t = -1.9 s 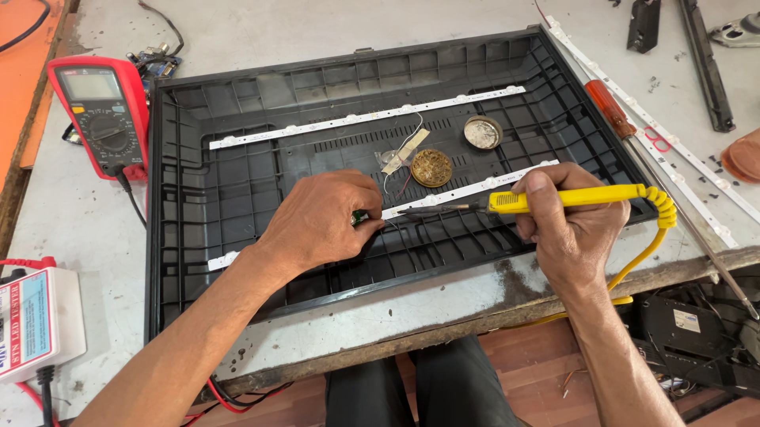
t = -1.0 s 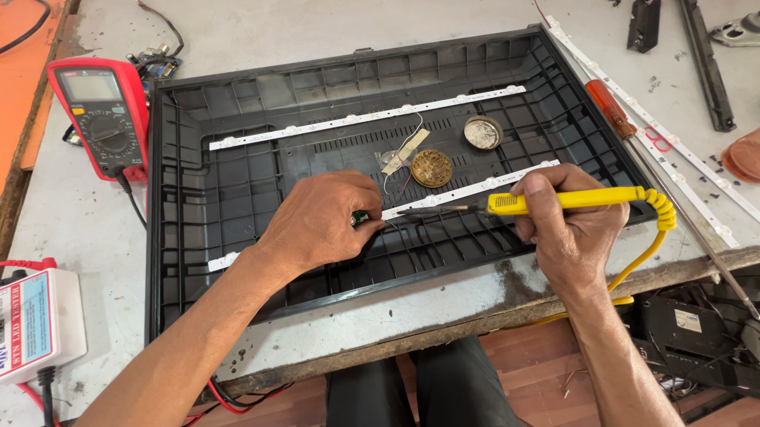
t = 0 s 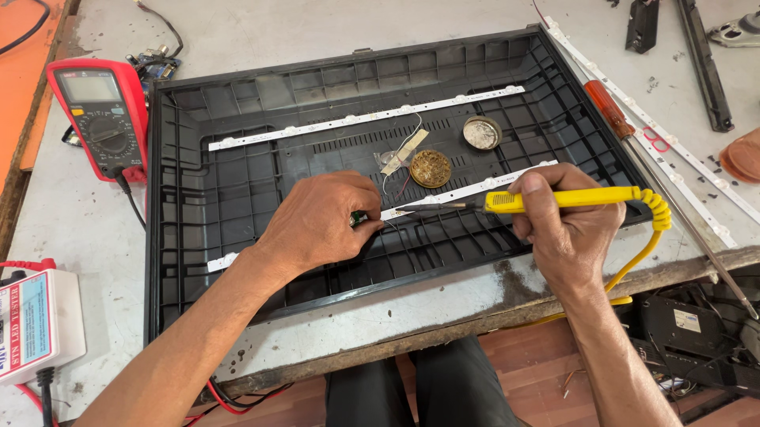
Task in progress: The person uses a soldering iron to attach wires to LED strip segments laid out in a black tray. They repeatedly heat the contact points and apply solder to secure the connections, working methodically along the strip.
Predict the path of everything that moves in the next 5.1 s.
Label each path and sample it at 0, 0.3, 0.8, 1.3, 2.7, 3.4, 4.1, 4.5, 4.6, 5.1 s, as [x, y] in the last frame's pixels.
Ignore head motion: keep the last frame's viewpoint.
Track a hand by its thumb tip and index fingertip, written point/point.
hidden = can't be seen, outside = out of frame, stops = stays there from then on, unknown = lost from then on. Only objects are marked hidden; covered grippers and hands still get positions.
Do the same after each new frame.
yellow soldering iron: [531, 200] [531, 200] [530, 201] [531, 200] [570, 190] [590, 188] stops
small green-handled tool: [359, 218] [358, 218] [360, 218] [357, 219] [357, 208] hidden hidden hidden hidden [361, 141]
thin wires with masking tape: [400, 155] [400, 155] [400, 155] [400, 155] [400, 155] [424, 151] [427, 150] [427, 149] [425, 148] [404, 161]
left hand: [377, 227]/[376, 224] [376, 228]/[377, 223] [376, 227]/[377, 224] [376, 229]/[374, 224] [387, 218]/[378, 214] [412, 163]/[405, 167] [412, 163]/[410, 169] [416, 164]/[411, 172] [416, 168]/[412, 175] [385, 146]/[379, 146]
right hand: [530, 175]/[519, 188] [529, 174]/[518, 188] [529, 176]/[517, 189] [528, 175]/[517, 190] [604, 167]/[575, 181] [630, 172]/[597, 186] stops

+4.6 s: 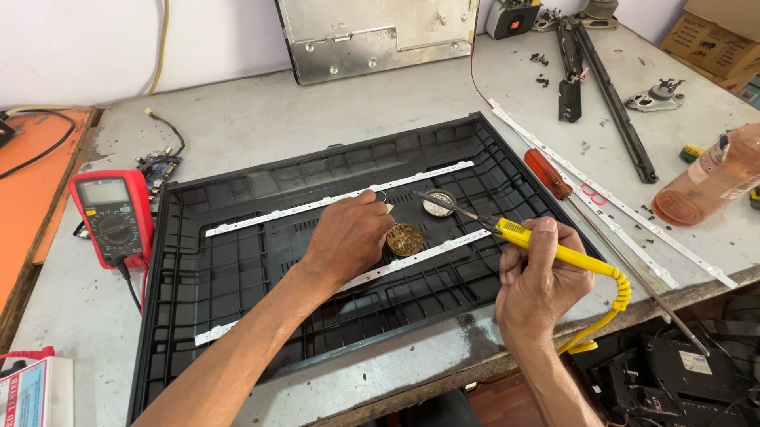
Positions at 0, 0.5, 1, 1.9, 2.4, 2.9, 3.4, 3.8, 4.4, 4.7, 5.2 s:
yellow soldering iron: [520, 234] [521, 236] [486, 196] [433, 178] [428, 183] [425, 184] [427, 183] [426, 184] [422, 186] stops
small green-handled tool: hidden [332, 208] [321, 201] [327, 204] [324, 202] [322, 203] [317, 201] [320, 202] [327, 203] stops
thin wires with masking tape: [387, 210] [368, 221] stops
left hand: [382, 227]/[380, 234] [353, 210]/[348, 211] [326, 201]/[325, 201] [330, 200]/[329, 200] [331, 199]/[330, 199] [328, 196]/[329, 197] [333, 191]/[328, 194] [330, 197]/[327, 196] stops
right hand: [549, 220]/[529, 232] [548, 221]/[529, 232] [500, 177]/[488, 189] [435, 157]/[431, 174] [429, 164]/[426, 178] [426, 166]/[423, 178] [428, 165]/[425, 179] [426, 167]/[424, 178] [421, 169]/[420, 181] [419, 170]/[418, 181] [414, 169]/[416, 181]

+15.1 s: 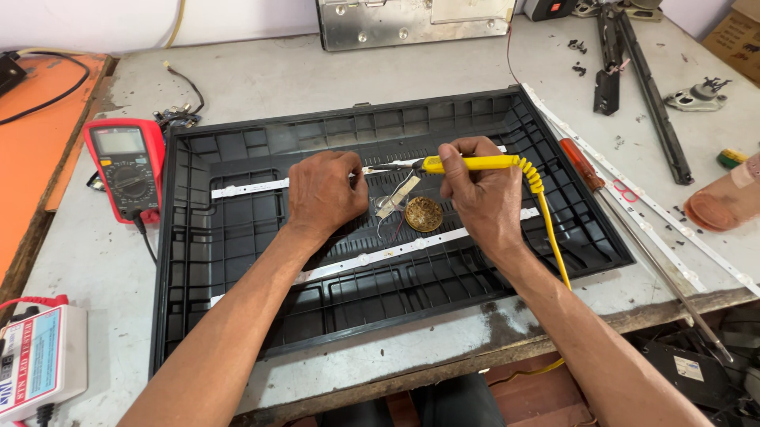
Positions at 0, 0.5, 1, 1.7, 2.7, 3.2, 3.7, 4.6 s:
yellow soldering iron: [445, 164] [448, 162] [448, 163] [447, 164] [446, 163] [447, 163] [450, 163] [481, 154]
small green-handled tool: [351, 176] [352, 176] [354, 175] [351, 176] [353, 175] [350, 175] [352, 176] [354, 192]
right hand: [444, 148]/[444, 158] [444, 148]/[445, 158] [443, 149]/[444, 159] [446, 147]/[445, 159] [443, 147]/[444, 158] [444, 146]/[444, 157] [446, 146]/[446, 158] [487, 134]/[481, 147]

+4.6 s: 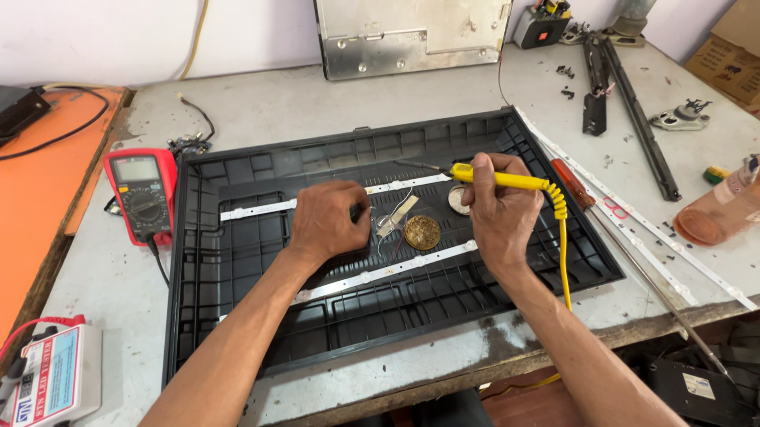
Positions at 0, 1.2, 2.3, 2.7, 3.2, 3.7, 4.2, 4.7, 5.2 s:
yellow soldering iron: [475, 174] [492, 167] [484, 170] [478, 172] [474, 176] [476, 180] [457, 180] [418, 173] [429, 174]
left hand: [363, 209]/[362, 206] [384, 206]/[376, 206] [360, 193]/[361, 185] [360, 192]/[362, 185] [360, 190]/[365, 185] [369, 191]/[371, 186] [381, 207]/[381, 201] [388, 218]/[388, 207] [389, 219]/[387, 209]
right hand: [479, 156]/[475, 168] [503, 151]/[494, 163] [494, 153]/[486, 165] [486, 156]/[478, 168] [480, 159]/[473, 171] [486, 162]/[477, 174] [452, 181]/[451, 172] [396, 221]/[405, 181] [402, 210]/[418, 181]

